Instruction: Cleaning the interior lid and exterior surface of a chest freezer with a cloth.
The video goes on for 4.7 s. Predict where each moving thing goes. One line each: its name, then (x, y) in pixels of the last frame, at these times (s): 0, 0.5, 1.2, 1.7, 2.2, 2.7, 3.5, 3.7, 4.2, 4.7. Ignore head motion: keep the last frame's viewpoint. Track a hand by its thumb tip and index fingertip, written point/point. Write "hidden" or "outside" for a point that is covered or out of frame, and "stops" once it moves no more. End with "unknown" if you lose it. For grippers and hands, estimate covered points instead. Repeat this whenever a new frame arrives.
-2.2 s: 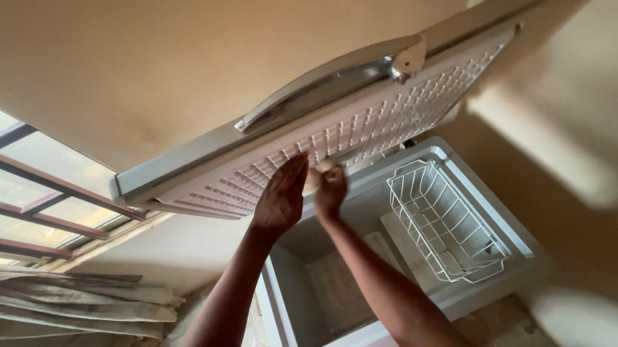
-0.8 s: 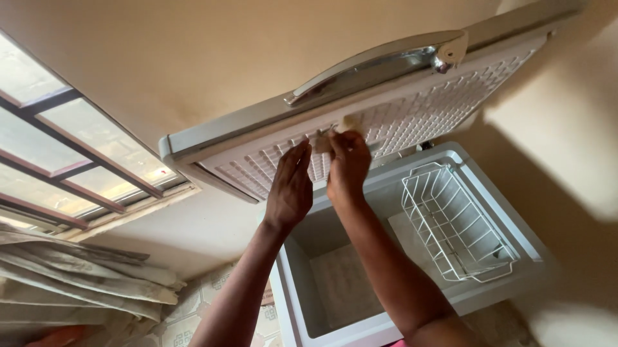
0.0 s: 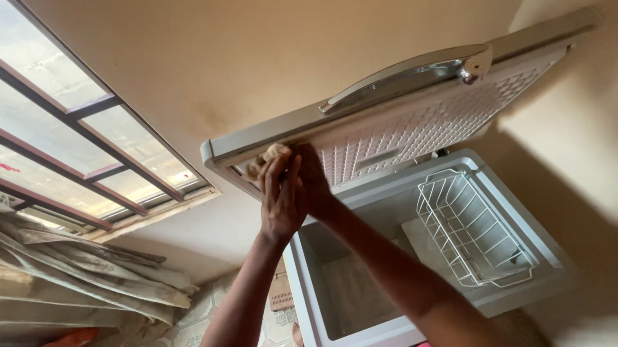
beige cleaning cloth: (270, 159) (393, 111) (364, 144) (271, 174) (325, 150) (459, 105) (521, 83) (516, 92) (581, 72) (573, 58)
left hand: (298, 178)/(296, 157) (378, 154)/(387, 122) (342, 173)/(337, 147) (270, 202)/(259, 179) (316, 180)/(311, 153) (433, 139)/(435, 111) (495, 116)/(499, 91) (487, 127)/(483, 102) (551, 111)/(561, 82) (545, 129)/(551, 94)
right hand: (284, 170)/(282, 155) (394, 129)/(390, 119) (375, 160)/(363, 144) (285, 188)/(268, 171) (336, 167)/(319, 151) (464, 121)/(459, 100) (523, 103)/(525, 78) (514, 110)/(522, 84) (572, 88)/(583, 64) (565, 69)/(579, 51)

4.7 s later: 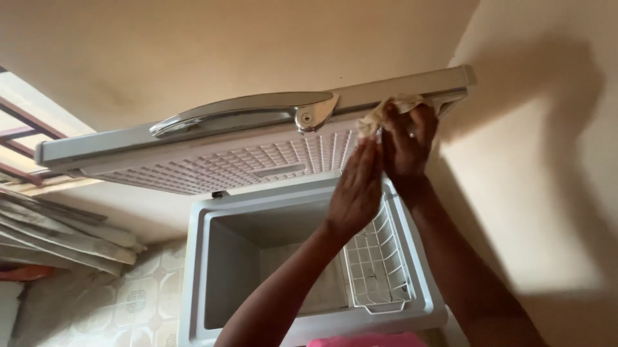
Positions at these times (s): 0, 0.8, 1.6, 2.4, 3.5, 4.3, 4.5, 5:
beige cleaning cloth: (388, 113) (177, 147) (260, 138) (414, 105) (416, 139) (419, 139) (413, 145) (395, 154)
left hand: (370, 177)/(376, 144) (231, 205)/(202, 182) (278, 181)/(270, 153) (394, 137)/(386, 126) (403, 142)/(401, 148) (406, 144)/(403, 149) (401, 149)/(401, 152) (385, 157)/(384, 158)
right hand: (384, 121)/(390, 107) (175, 165)/(161, 154) (273, 150)/(267, 136) (415, 118)/(420, 106) (425, 141)/(431, 128) (431, 132)/(436, 127) (423, 138)/(428, 134) (398, 154)/(402, 147)

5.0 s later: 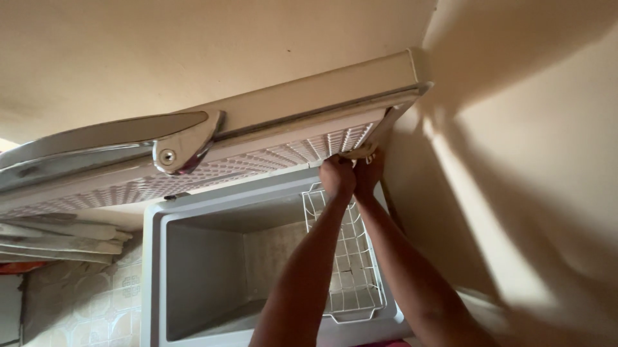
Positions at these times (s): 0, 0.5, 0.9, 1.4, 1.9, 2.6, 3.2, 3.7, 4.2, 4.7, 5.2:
beige cleaning cloth: (359, 153) (335, 162) (284, 172) (186, 197) (143, 202) (50, 242) (9, 180) (81, 257) outside outside outside
chest freezer lid: (217, 152) (217, 152) (217, 152) (217, 152) (217, 152) (217, 152) (215, 144) (216, 183) (189, 261) (177, 303) (190, 314)
left hand: (346, 159)/(346, 159) (325, 164)/(325, 162) (256, 194)/(255, 189) (182, 227)/(183, 221) (137, 249)/(140, 241) (38, 288)/(48, 267) (8, 201)/outside (39, 263)/(33, 254) outside outside outside
right hand: (363, 153)/(368, 144) (343, 154)/(346, 147) (328, 159)/(327, 153) (174, 187)/(172, 183) (140, 195)/(135, 193) (65, 251)/(53, 238) (23, 177)/outside (95, 250)/(44, 218) outside/(87, 345) outside outside

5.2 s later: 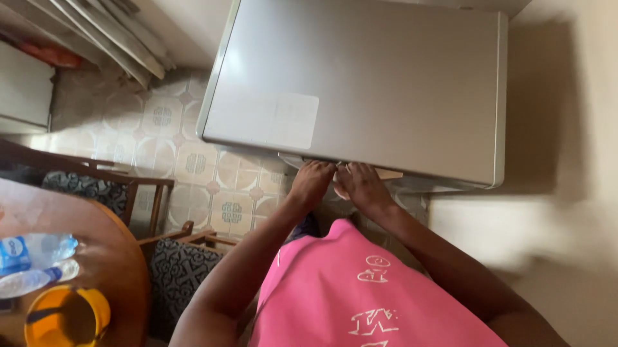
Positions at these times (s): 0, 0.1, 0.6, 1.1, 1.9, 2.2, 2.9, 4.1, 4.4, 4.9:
beige cleaning cloth: (341, 183) (340, 184) (339, 186) (338, 173) (327, 117) (352, 123) (344, 97) (341, 134) (328, 122) (345, 125)
chest freezer lid: (359, 89) (360, 88) (358, 98) (345, 88) stops
left hand: (329, 176)/(333, 170) (329, 176)/(332, 172) (330, 179)/(331, 175) (331, 179)/(331, 168) (300, 109)/(298, 114) (341, 108)/(334, 76) (300, 72)/(299, 70) (294, 127)/(288, 121) (288, 106)/(280, 94) (348, 128)/(324, 107)
right hand: (346, 183)/(340, 168) (342, 184)/(340, 169) (340, 185)/(339, 172) (344, 178)/(343, 162) (353, 110)/(356, 108) (346, 87)/(346, 85) (383, 71)/(393, 65) (392, 127)/(401, 123) (375, 102)/(380, 97) (353, 129)/(363, 104)

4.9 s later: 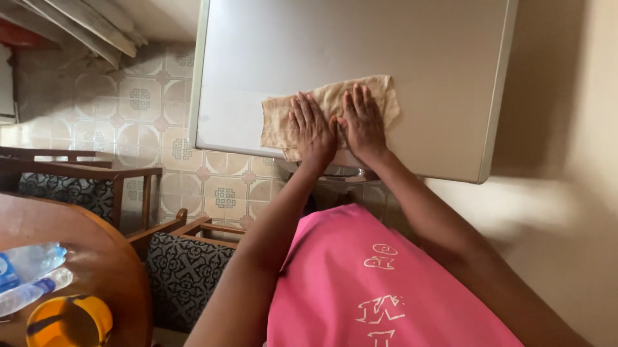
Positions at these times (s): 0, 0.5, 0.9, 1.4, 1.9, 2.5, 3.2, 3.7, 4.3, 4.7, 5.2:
beige cleaning cloth: (331, 114) (339, 126) (302, 79) (253, 100) (223, 80) outside (372, 76) (399, 107) (407, 20) (394, 118) (403, 59)
left hand: (334, 117)/(308, 96) (342, 135)/(327, 103) (304, 86)/(287, 52) (257, 108)/(236, 82) (225, 82)/(198, 60) outside (377, 75)/(372, 41) (342, 108)/(342, 85) (294, 145)/(288, 133) (316, 159)/(310, 144) (392, 123)/(374, 87)
right hand: (339, 117)/(348, 90) (342, 143)/(360, 115) (309, 98)/(324, 66) (261, 119)/(264, 84) (233, 100)/(227, 64) (251, 12)/outside (375, 103)/(393, 70) (395, 95)/(441, 94) (391, 10)/outside (386, 125)/(397, 88) (382, 69)/(410, 31)

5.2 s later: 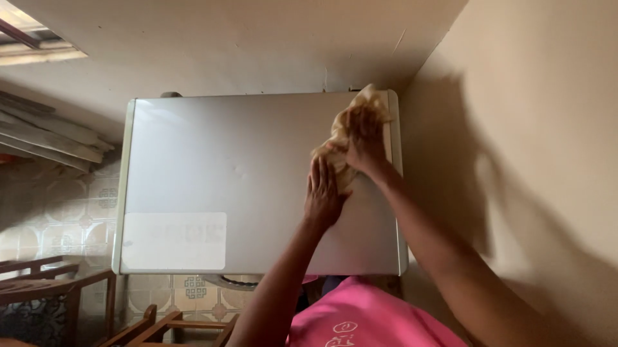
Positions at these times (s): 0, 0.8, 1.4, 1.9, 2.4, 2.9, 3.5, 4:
beige cleaning cloth: (348, 133) (360, 106) (356, 126) (346, 213) (262, 214) (232, 171) (315, 195) (240, 218)
left hand: (350, 191)/(327, 161) (349, 104)/(313, 99) (350, 130)/(321, 115) (337, 219)/(302, 196) (260, 224)/(220, 221) (230, 177)/(192, 176) (308, 196)/(287, 170) (234, 227)/(209, 206)
right hand: (330, 146)/(348, 108) (357, 97)/(375, 74) (355, 126)/(367, 100) (346, 219)/(364, 191) (268, 223)/(260, 190) (238, 180)/(224, 153) (312, 211)/(321, 182) (244, 234)/(243, 203)

